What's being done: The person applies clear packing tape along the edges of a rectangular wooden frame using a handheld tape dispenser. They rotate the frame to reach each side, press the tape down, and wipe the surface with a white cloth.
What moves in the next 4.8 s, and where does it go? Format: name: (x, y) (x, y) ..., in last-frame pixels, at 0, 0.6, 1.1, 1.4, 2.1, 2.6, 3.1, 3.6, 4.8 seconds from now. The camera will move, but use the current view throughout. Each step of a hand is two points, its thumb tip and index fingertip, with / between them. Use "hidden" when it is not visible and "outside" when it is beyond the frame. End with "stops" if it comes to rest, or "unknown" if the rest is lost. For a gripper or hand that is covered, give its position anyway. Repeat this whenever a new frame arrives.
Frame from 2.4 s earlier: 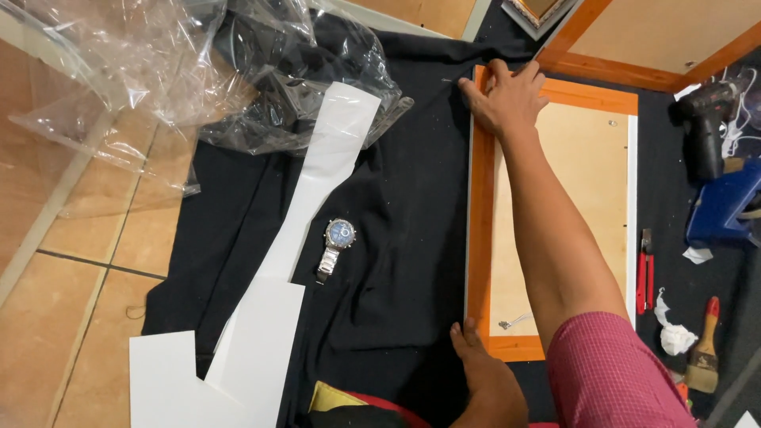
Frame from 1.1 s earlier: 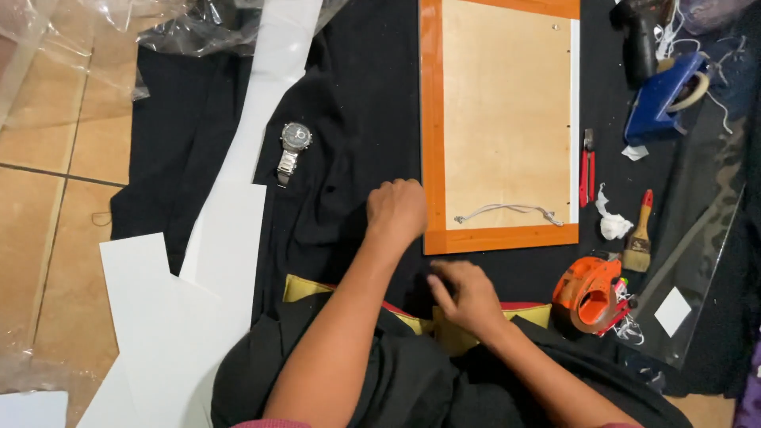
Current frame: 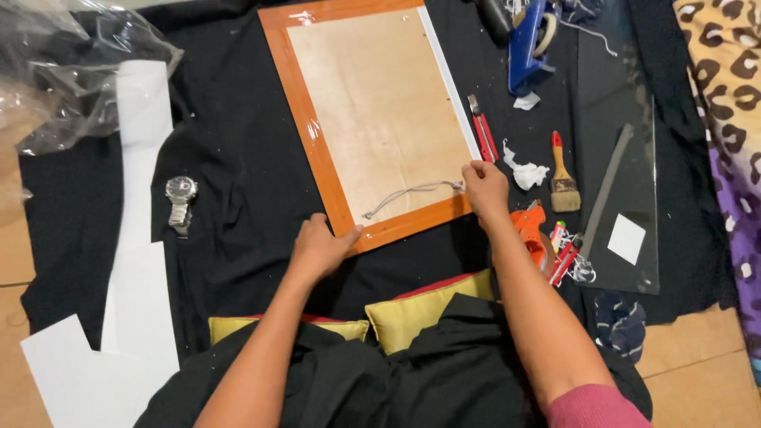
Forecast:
wooden picture frame with orange-taped edges: (375, 115) (381, 124) (397, 104) (376, 97) (483, 98) (474, 186) (419, 159) (317, 158) (359, 166)
left hand: (358, 231)/(324, 224) (350, 206)/(324, 203) (325, 192)/(319, 212) (294, 187)/(287, 232) (279, 204)/(279, 190) (214, 196)/(234, 178) (251, 189)/(267, 199) (181, 176)/(181, 195) (245, 204)/(228, 188)
right hand: (465, 168)/(469, 165) (453, 122)/(474, 130) (472, 92)/(479, 92) (421, 65)/(430, 66) (526, 224)/(529, 225) outside/(724, 266) (558, 212)/(542, 186) (459, 212)/(444, 208) (452, 222)/(450, 233)

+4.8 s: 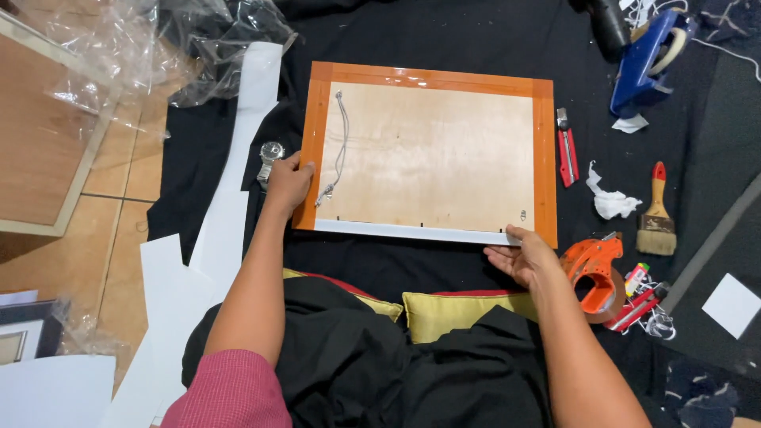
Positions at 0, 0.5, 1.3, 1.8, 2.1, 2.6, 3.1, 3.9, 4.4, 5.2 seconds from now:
orange handheld packing tape dispenser: (592, 278) (579, 279) (646, 285) (558, 190) (449, 125) (445, 178) (458, 199) (439, 203) (437, 205) (417, 207)
left hand: (319, 165)/(309, 150) (344, 201)/(328, 184) (356, 196)/(327, 169) (362, 200)/(379, 174) (337, 172)/(361, 152) (373, 178)/(367, 170) (400, 198)/(391, 163) (364, 171)/(368, 176) (365, 174)/(367, 179) (360, 175)/(360, 178)
right hand: (509, 226)/(505, 238) (539, 243)/(561, 274) (605, 275)/(669, 283) (516, 227)/(515, 180) (420, 136)/(414, 112) (417, 193)/(424, 178) (443, 204)/(452, 187) (433, 200)/(436, 186) (432, 202)/(433, 185) (406, 221)/(416, 179)

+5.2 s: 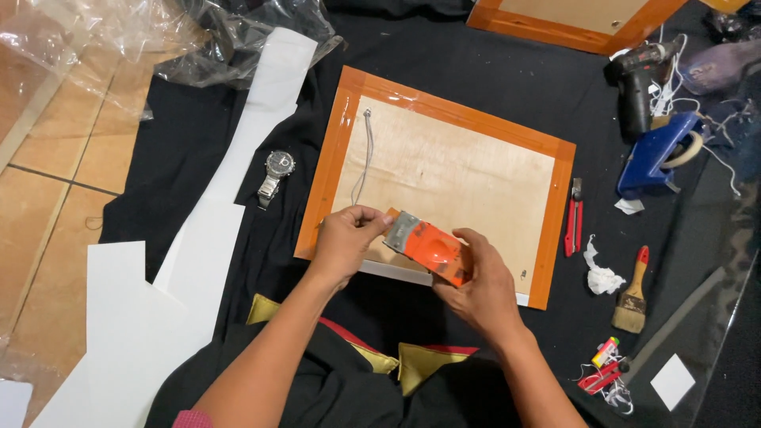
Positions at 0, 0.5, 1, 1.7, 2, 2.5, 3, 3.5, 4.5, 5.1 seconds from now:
orange handheld packing tape dispenser: (428, 247) (426, 282) (424, 282) (411, 279) (410, 279) (409, 278) stops
left hand: (392, 218)/(388, 219) (309, 233)/(308, 232) (302, 252)/(297, 242) (301, 254)/(288, 234) (299, 253)/(287, 237) stops
right hand: (435, 281)/(453, 236) (453, 317)/(440, 273) (441, 315)/(424, 276) (430, 307)/(408, 272) (428, 307)/(405, 270) (426, 305)/(404, 268) stops

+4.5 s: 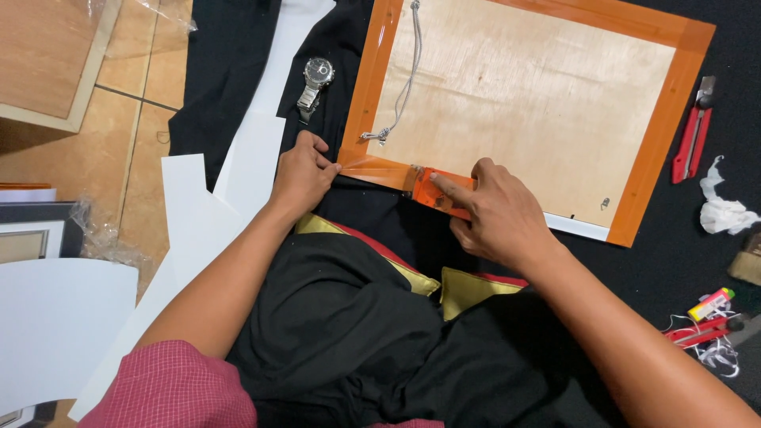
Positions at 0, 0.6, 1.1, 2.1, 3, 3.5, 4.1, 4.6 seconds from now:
left hand: (336, 167)/(324, 152) (336, 167)/(324, 152) (337, 167)/(323, 152) (383, 218)/(339, 152) (369, 216)/(331, 158) (387, 225)/(346, 152) (424, 249)/(405, 167) (413, 238)/(390, 166)
right hand: (461, 217)/(436, 176) (459, 217)/(435, 176) (457, 217)/(433, 175) (454, 218)/(432, 177) (454, 217)/(433, 175) (456, 216)/(432, 174) (516, 159)/(548, 114) (617, 187)/(658, 200)

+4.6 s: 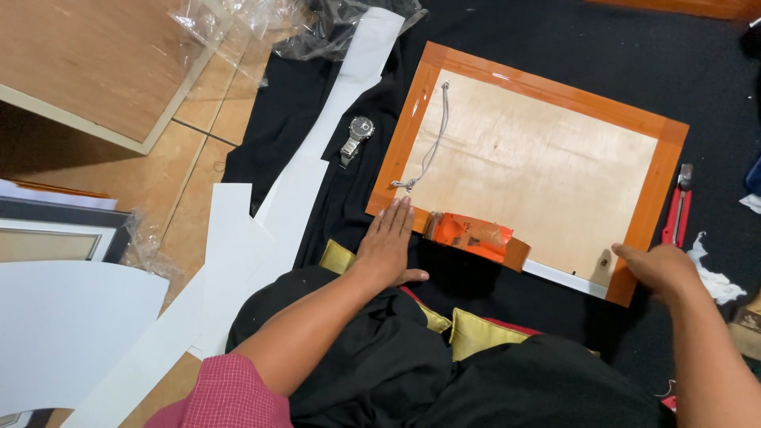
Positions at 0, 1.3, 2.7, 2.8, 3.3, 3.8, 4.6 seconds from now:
orange handheld packing tape dispenser: (474, 239) (467, 230) (674, 305) (673, 305) stops
left hand: (429, 275)/(413, 209) (443, 285)/(430, 206) (442, 277)/(433, 201) stops
right hand: (613, 244)/(650, 260) (474, 253)/(458, 221) (698, 332)/(677, 300) (697, 331)/(676, 300) (696, 332)/(671, 296) (694, 328)/(672, 298) (691, 327)/(668, 296)

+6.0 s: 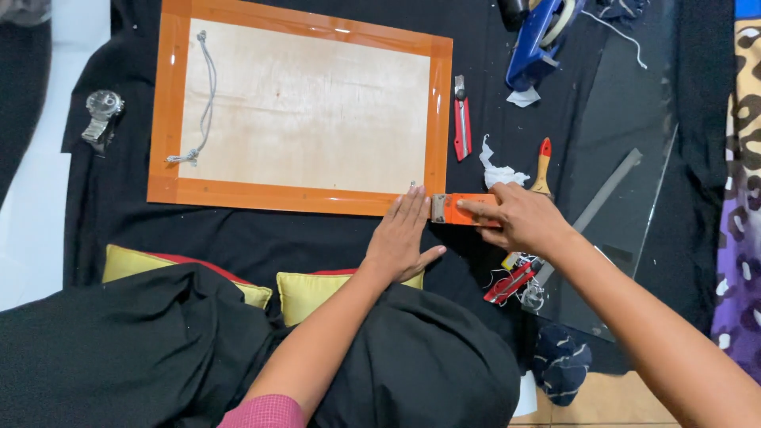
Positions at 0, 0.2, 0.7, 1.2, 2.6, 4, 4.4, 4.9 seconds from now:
orange handheld packing tape dispenser: (468, 209) (470, 209) (473, 210) (481, 210) (507, 187) (587, 132) stops
left hand: (447, 252)/(430, 199) (448, 256)/(438, 200) (452, 269)/(444, 203) (454, 276)/(451, 203) (453, 276)/(432, 199) (430, 255)/(427, 196) (423, 250)/(421, 202) (215, 222)/(155, 198)
right hand: (480, 231)/(465, 206) (473, 231)/(461, 199) (481, 229)/(469, 202) (485, 231)/(477, 205) (504, 204)/(515, 181) (443, 220)/(443, 203) (430, 222)/(421, 198) (412, 231)/(420, 201)

